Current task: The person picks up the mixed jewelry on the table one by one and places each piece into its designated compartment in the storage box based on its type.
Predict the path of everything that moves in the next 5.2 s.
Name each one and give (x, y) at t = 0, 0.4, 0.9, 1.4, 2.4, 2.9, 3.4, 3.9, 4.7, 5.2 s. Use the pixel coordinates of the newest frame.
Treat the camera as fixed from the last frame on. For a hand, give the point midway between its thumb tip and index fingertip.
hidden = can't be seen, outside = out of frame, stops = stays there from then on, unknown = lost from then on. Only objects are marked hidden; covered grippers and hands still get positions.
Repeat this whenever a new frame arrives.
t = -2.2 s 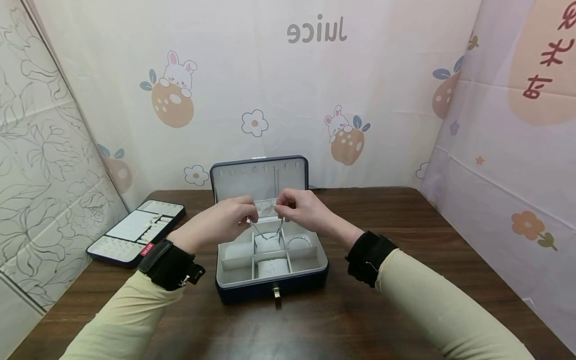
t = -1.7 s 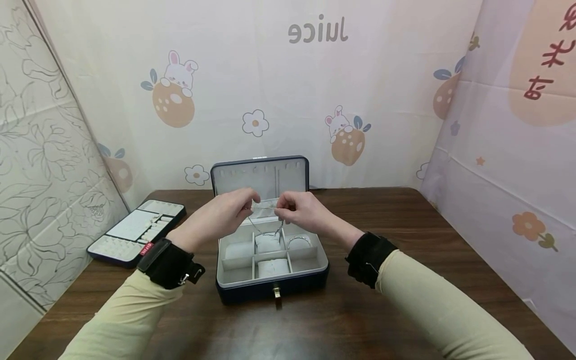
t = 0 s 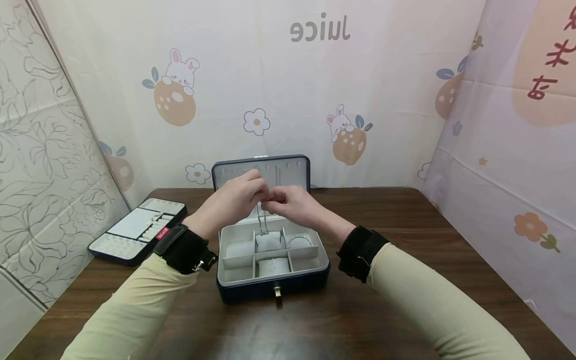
thin silver chain necklace: (263, 220) (262, 221) (263, 220) (265, 219) (267, 215) (270, 209) (271, 202) (272, 196) stops
left hand: (272, 197) (272, 194) (267, 193) (266, 192) (266, 184) (267, 190) (264, 185) (265, 180) (266, 175) (268, 175)
right hand: (271, 206) (273, 201) (272, 196) (274, 198) (278, 191) (283, 188) (281, 183) (281, 178) (281, 171) (280, 171)

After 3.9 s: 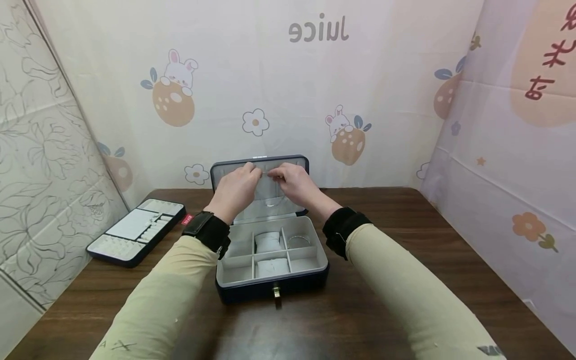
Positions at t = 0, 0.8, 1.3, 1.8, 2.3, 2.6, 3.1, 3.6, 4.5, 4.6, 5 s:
left hand: (264, 180) (265, 176) (267, 175) (268, 179) (269, 184) (268, 185) (269, 186) (271, 189) (264, 202) (264, 204) (264, 207)
right hand: (280, 178) (280, 172) (279, 171) (280, 177) (282, 181) (283, 183) (280, 195) (279, 199) stops

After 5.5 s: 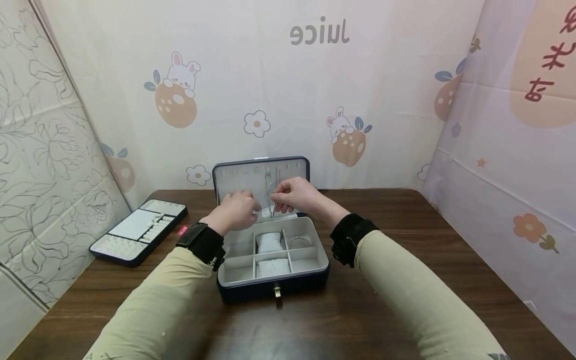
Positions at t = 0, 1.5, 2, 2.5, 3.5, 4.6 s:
left hand: (267, 214) (267, 227) stops
right hand: (280, 200) (281, 193) (281, 193) (281, 192) (285, 199) (288, 219)

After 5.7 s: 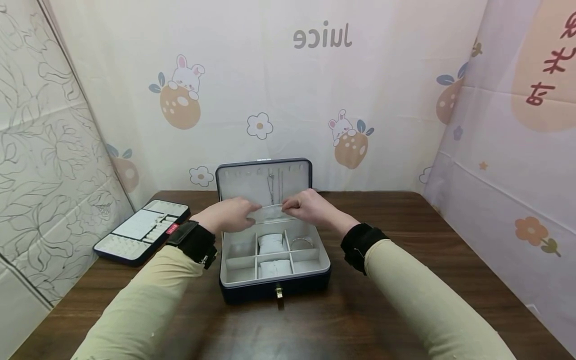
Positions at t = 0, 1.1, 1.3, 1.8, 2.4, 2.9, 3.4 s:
left hand: (266, 216) (254, 215) (252, 215) (242, 212) (226, 215) (203, 216) (174, 222)
right hand: (292, 213) (297, 213) (300, 212) (314, 210) (322, 223) (322, 231) (322, 233)

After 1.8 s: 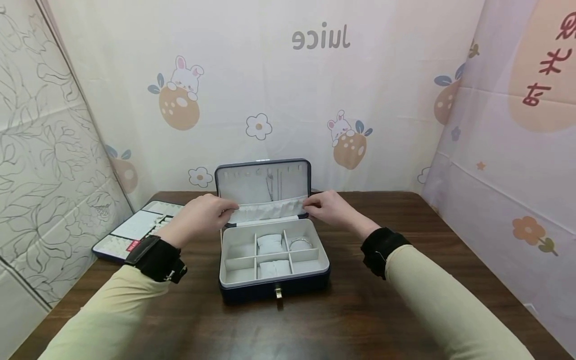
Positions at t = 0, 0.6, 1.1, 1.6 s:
left hand: (241, 212) (225, 216) (202, 216) (173, 223)
right hand: (313, 210) (321, 223) (321, 231) (321, 233)

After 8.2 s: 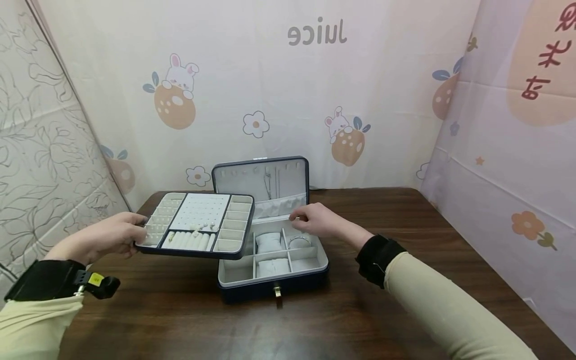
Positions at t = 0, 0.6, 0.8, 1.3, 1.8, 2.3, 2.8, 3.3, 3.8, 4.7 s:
navy jewelry tray with white compartments: (198, 224) (212, 223) (217, 223) (221, 223) (228, 220) (239, 219) (251, 220) (258, 226) (262, 231) (267, 237)
left hand: (155, 238) (171, 234) (176, 232) (178, 229) (184, 227) (197, 228) (213, 226) (220, 232) (224, 240) (227, 252)
right hand: (301, 223) (285, 226) (281, 230) (281, 234) (288, 224) (295, 226) (304, 222) (313, 229) (318, 231) (323, 235)

